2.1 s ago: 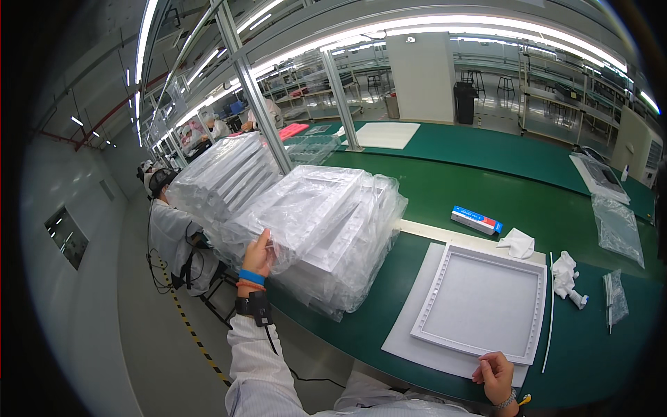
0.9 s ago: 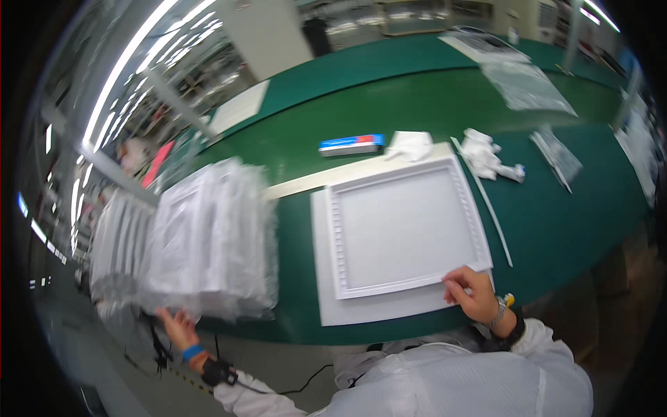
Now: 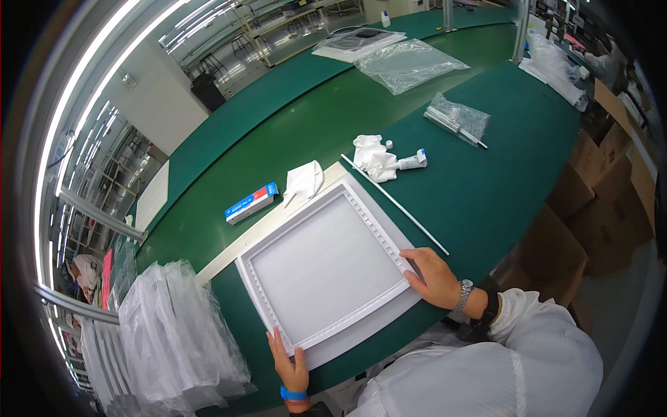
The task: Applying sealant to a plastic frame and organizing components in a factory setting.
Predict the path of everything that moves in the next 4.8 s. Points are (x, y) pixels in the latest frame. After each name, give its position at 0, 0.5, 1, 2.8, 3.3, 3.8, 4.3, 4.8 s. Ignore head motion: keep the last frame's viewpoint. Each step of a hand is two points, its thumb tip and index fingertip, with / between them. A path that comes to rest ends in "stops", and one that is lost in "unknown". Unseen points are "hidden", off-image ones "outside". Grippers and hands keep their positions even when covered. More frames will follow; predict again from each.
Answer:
left hand: (298, 347)/(277, 331) (287, 347)/(289, 341) (292, 348)/(289, 339) unknown
right hand: (411, 272)/(407, 253) (442, 283)/(444, 268) (442, 275)/(441, 265) (441, 280)/(441, 279) (482, 288)/(489, 276) (509, 267)/(507, 270) (469, 285)/(471, 282) (502, 279)/(500, 276)

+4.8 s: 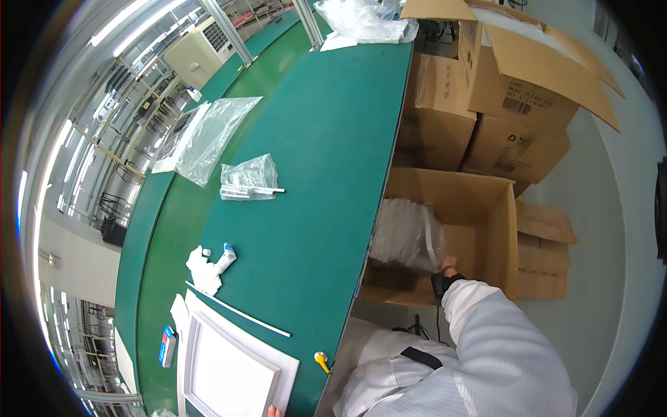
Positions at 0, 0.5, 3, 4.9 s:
white ribbed bezel with window opening: (434, 238) (455, 238) (290, 411) (277, 251)
clear plastic bag: (434, 236) (455, 240) outside (182, 382)
left hand: outside/(278, 411) outside/(291, 408) outside (192, 408)/(195, 410)
right hand: (447, 252)/(444, 250) (479, 204)/(481, 200) (355, 333)/(345, 337) (364, 238)/(354, 267)

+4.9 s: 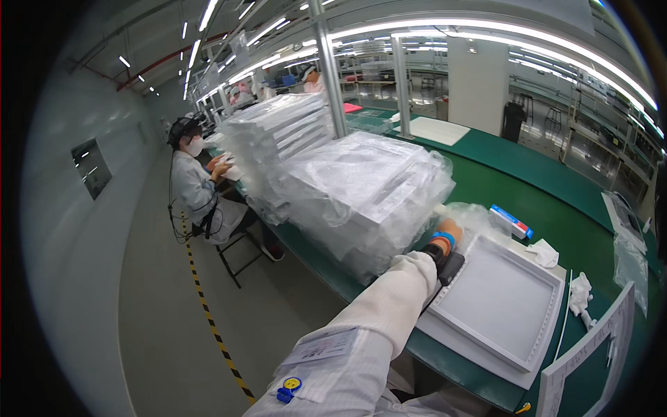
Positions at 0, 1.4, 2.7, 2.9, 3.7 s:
white tray-like square frame: (492, 300) (492, 300) (497, 324) (499, 331) (492, 324)
white foam sheet: (484, 313) (484, 313) (494, 333) (496, 340) (488, 332)
white ribbed bezel with window opening: (589, 365) (544, 323) (468, 231) (471, 254) (495, 325)
clear plastic bag: (464, 221) (448, 215) (477, 225) stops
left hand: (428, 218)/(420, 217) (429, 231)/(420, 217) (383, 265)/(395, 262) (384, 267)/(395, 266) (425, 323)/(435, 295)
right hand: outside (578, 369)/(569, 360) (463, 379)/(475, 362) (464, 385)/(473, 368) (536, 379)/(548, 359)

